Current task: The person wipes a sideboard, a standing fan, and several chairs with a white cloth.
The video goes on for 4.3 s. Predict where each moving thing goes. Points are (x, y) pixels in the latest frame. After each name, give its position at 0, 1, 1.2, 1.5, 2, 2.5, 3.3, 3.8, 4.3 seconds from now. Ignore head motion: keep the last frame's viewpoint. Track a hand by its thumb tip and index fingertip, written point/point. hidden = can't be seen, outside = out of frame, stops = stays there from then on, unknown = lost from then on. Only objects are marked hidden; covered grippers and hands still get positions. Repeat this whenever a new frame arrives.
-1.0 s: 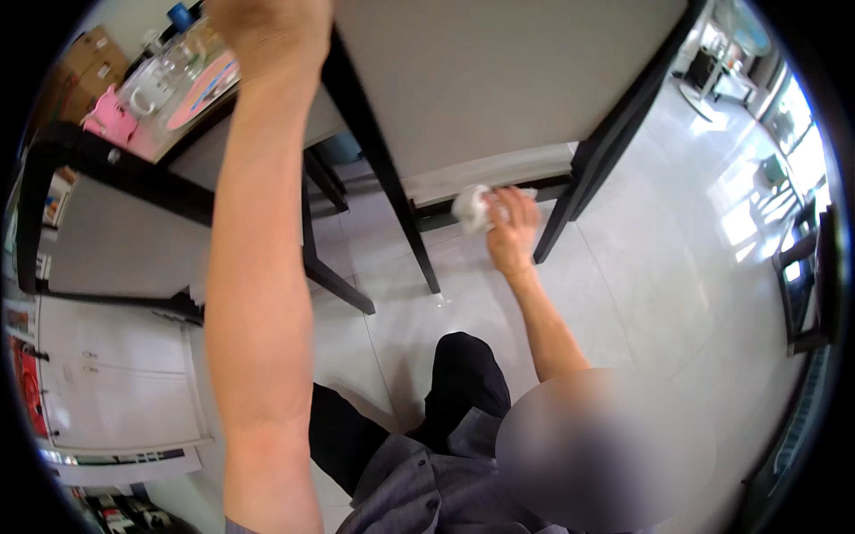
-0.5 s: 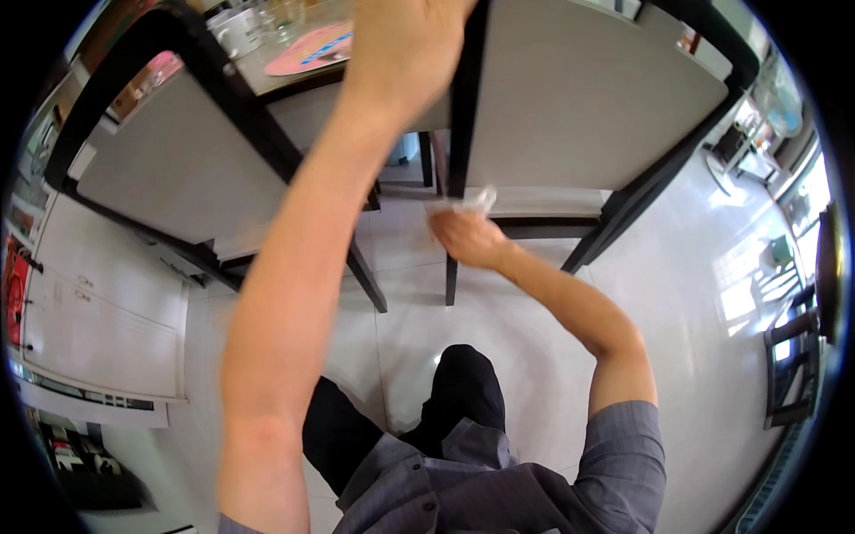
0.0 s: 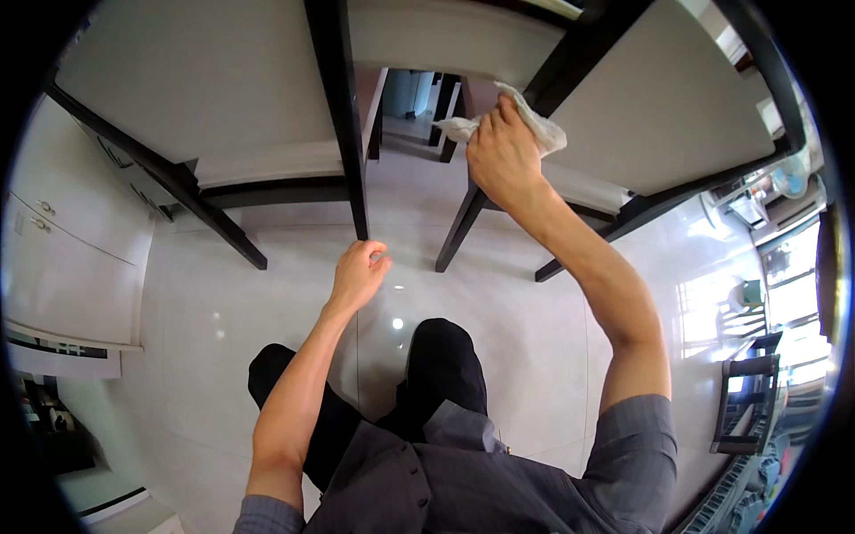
white cloth: (524, 123) (458, 267) (467, 287) (644, 228) (537, 288) (597, 251) (291, 42) hidden (165, 34)
left hand: (389, 260)/(383, 251) (377, 346)/(378, 347) (372, 348)/(373, 349) (380, 354)/(377, 354) (375, 363)/(372, 363) (402, 341)/(398, 340) (317, 219)/(317, 212) (320, 234)/(323, 231) (298, 216)/(302, 212)
right hand: (480, 155)/(486, 142) (450, 270)/(442, 272) (485, 282)/(477, 279) (636, 234)/(629, 224) (541, 281)/(536, 279) (601, 253)/(602, 245) (346, 45)/outside unknown

